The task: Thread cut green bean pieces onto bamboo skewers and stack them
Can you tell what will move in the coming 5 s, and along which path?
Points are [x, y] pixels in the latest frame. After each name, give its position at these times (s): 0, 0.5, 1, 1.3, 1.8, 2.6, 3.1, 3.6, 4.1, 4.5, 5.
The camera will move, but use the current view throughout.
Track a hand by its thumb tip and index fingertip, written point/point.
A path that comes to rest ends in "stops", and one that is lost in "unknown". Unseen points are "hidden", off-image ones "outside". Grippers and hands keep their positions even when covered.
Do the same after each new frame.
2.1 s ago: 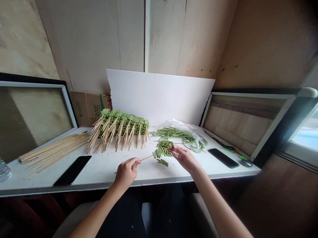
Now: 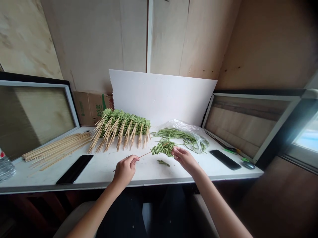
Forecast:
right hand: [174, 149]/[172, 149] [176, 146]/[173, 146] [176, 146]/[173, 147] [175, 147]/[173, 148] [177, 146]/[175, 143] [175, 147]/[173, 145] stops

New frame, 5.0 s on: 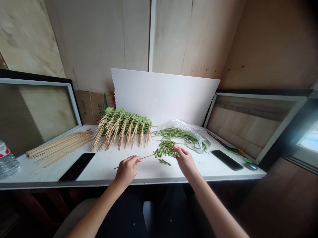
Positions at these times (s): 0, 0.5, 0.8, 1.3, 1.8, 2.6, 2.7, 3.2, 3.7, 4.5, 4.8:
right hand: [174, 147]/[174, 146] [173, 147]/[172, 147] [173, 147]/[172, 147] [176, 145]/[175, 145] [173, 147]/[172, 147] [172, 148]/[170, 148] [171, 149]/[169, 148] [172, 148]/[170, 148] [169, 150]/[168, 151] stops

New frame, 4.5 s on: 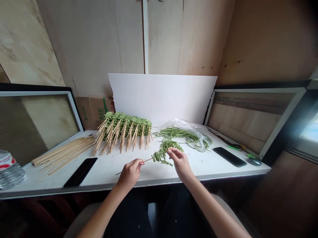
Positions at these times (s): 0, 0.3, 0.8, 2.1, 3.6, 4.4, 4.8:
cut green bean piece: hidden hidden hidden hidden [172, 156] [169, 150] [168, 151]
left hand: [137, 165]/[144, 166] [141, 163]/[144, 167] [139, 163]/[144, 165] [139, 161]/[143, 164] [138, 161]/[140, 165] [144, 161]/[145, 166] [143, 162]/[144, 165]
right hand: [168, 150]/[168, 153] [168, 151]/[168, 153] [169, 150]/[170, 153] [166, 153]/[166, 153] [171, 158]/[171, 157] [175, 148]/[172, 147] [174, 149]/[172, 148]

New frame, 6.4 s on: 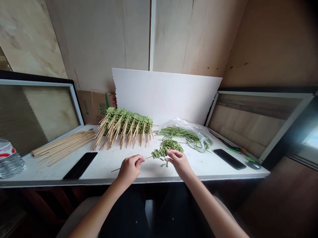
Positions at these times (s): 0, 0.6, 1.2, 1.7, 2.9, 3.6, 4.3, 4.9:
cut green bean piece: [167, 164] [166, 163] [172, 150] [169, 150] [170, 149] [171, 149] [168, 150] hidden
right hand: [168, 152]/[168, 152] [167, 165]/[170, 166] [173, 148]/[172, 150] [175, 145]/[172, 148] [174, 146]/[172, 146] [173, 147]/[170, 147] [170, 149]/[168, 149] [158, 157]/[162, 159]

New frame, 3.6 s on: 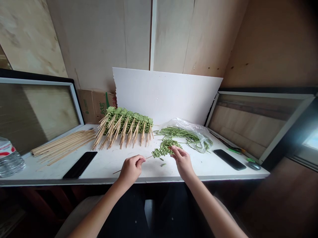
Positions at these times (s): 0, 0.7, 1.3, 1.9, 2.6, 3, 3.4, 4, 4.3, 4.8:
bamboo skewer with green bean pieces: [145, 159] [145, 160] [140, 156] [142, 156] [140, 157] [140, 157] [140, 157] [136, 152] [136, 152] [139, 154]
cut green bean piece: [161, 159] [161, 159] [161, 157] [166, 145] [165, 146] [165, 146] [164, 147] hidden hidden hidden
cut green bean piece: [163, 165] [163, 165] [163, 165] [163, 165] [163, 165] [163, 165] [163, 165] [163, 165] [163, 164] [168, 146]
left hand: [143, 159]/[145, 162] [143, 158]/[145, 162] [138, 155]/[140, 158] [140, 156]/[142, 160] [139, 156]/[141, 159] [138, 156]/[141, 160] [138, 157]/[141, 160] [134, 153]/[137, 155] [133, 153]/[136, 155] [137, 154]/[139, 158]
right hand: [173, 147]/[170, 147] [170, 149]/[167, 148] [158, 157]/[161, 158] [171, 142]/[167, 143] [170, 143]/[167, 144] [169, 143]/[167, 144] [167, 144]/[165, 144] [165, 150]/[163, 146] [163, 164]/[163, 164] [169, 144]/[167, 146]

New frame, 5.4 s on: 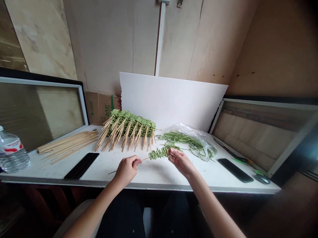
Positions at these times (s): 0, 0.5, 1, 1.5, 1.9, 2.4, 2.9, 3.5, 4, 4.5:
bamboo skewer with green bean pieces: [142, 161] [141, 160] [141, 160] [141, 160] [141, 161] [143, 160] [131, 146] [123, 122] [127, 118] [127, 119]
left hand: [139, 160]/[141, 164] [139, 160]/[141, 163] [138, 160]/[141, 164] [137, 161]/[140, 164] [137, 161]/[140, 164] [140, 160]/[142, 165] [132, 151]/[133, 155] [127, 129]/[126, 130] [131, 122]/[129, 121] [130, 126]/[128, 126]
right hand: [173, 149]/[170, 150] [172, 148]/[170, 150] [172, 149]/[170, 151] [170, 151]/[169, 151] [169, 152]/[168, 152] [170, 150]/[168, 152] [175, 154]/[171, 154] [185, 166]/[182, 171] unknown

